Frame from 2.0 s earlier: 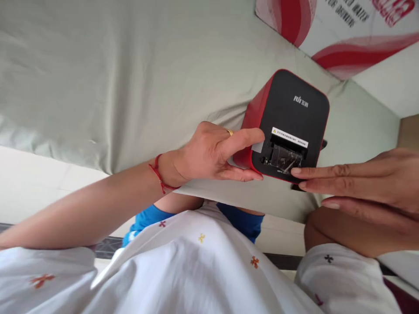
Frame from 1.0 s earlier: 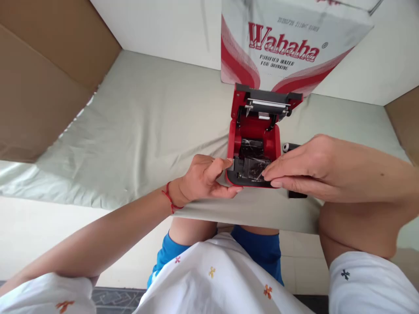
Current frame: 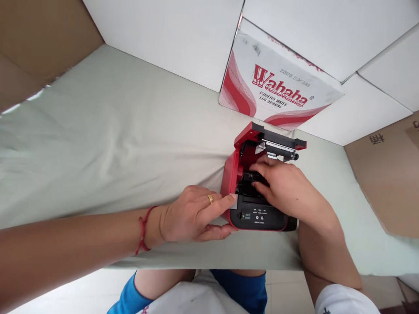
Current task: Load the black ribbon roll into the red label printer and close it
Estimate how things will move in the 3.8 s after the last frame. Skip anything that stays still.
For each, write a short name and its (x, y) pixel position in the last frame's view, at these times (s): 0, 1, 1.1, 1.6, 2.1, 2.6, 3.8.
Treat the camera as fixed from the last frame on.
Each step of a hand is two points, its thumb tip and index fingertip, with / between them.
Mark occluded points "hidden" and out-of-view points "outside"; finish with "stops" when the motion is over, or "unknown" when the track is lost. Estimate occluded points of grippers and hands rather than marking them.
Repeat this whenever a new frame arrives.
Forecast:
black ribbon roll: (252, 177) (297, 172) (297, 172) (296, 177) stops
black ribbon roll: (291, 223) (291, 223) (291, 223) (285, 178) (285, 200) (254, 182) (252, 181)
right hand: (258, 180)/(250, 172) (301, 177)/(294, 168) (296, 177)/(289, 166) (277, 187)/(268, 183) (294, 210)/(274, 195) (256, 181)/(245, 175) (261, 183)/(252, 177)

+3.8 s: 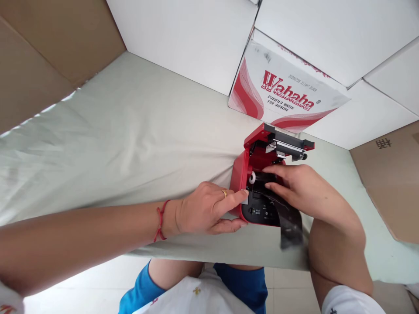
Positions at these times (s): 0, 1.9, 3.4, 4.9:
black ribbon roll: (261, 179) (270, 222) (270, 222) (282, 178)
left hand: (246, 225)/(251, 197) (239, 221)/(253, 211) (247, 223)/(239, 210) (244, 225)/(248, 197)

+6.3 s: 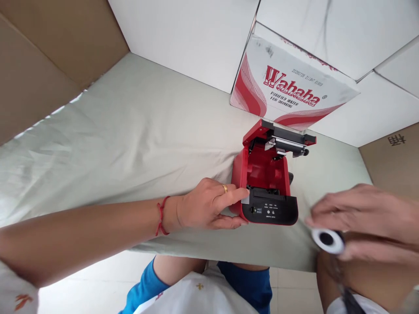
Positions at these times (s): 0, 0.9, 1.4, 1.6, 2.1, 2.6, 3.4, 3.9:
black ribbon roll: (329, 240) (260, 184) (262, 181) (262, 180) (263, 183) (270, 210) stops
left hand: (245, 224)/(252, 193) (244, 224)/(252, 197) (240, 223)/(261, 214) (235, 219)/(259, 215) (236, 221)/(257, 221) (235, 221)/(256, 222) (242, 220)/(249, 202) (244, 221)/(250, 196)
right hand: (330, 235)/(316, 206) (270, 188)/(259, 184) (274, 208)/(270, 218) (276, 220)/(270, 227) (288, 161)/(288, 128) (293, 194)/(280, 195) (281, 210)/(275, 193) (282, 209)/(275, 192)

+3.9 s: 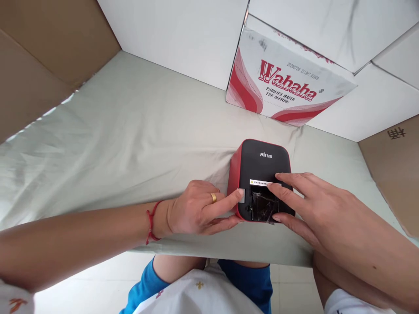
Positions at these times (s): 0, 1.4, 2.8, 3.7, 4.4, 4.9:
black ribbon roll: (264, 207) (260, 175) (291, 169) (289, 165) stops
black ribbon roll: hidden hidden hidden (293, 178) (260, 173) (262, 175)
right hand: (279, 206)/(272, 189) (260, 174)/(254, 169) (285, 177)/(285, 171) (288, 185)/(288, 182) (263, 174)/(255, 171) (263, 177)/(253, 177)

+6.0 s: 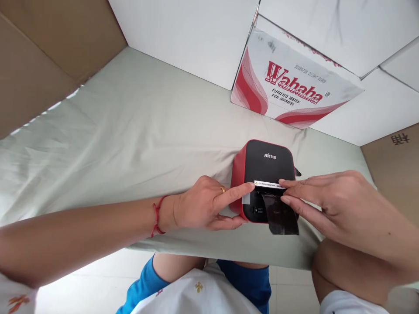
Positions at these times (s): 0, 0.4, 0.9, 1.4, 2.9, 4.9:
black ribbon roll: (281, 215) (281, 215) (281, 215) (260, 180) (296, 184) (295, 179)
left hand: (246, 222)/(258, 184) (246, 223)/(248, 197) (244, 221)/(253, 195) stops
right hand: (288, 197)/(281, 202) (301, 209)/(278, 194) (298, 239)/(269, 223) (280, 204)/(267, 198) (298, 175)/(295, 178) unknown

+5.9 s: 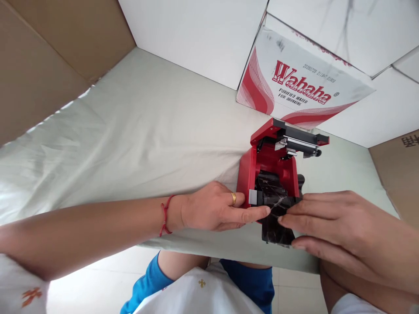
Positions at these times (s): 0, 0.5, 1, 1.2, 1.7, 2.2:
black ribbon roll: (269, 181) (269, 182) (280, 216) stops
left hand: (245, 223)/(266, 210) (245, 219)/(265, 211) (242, 219)/(266, 215) (248, 219)/(265, 185) (249, 219)/(264, 180) (249, 222)/(256, 202)
right hand: (297, 233)/(281, 231) (304, 168)/(297, 131) (306, 209)/(287, 203) (301, 208)/(286, 206) (292, 202)/(289, 206) (300, 225)/(278, 231)

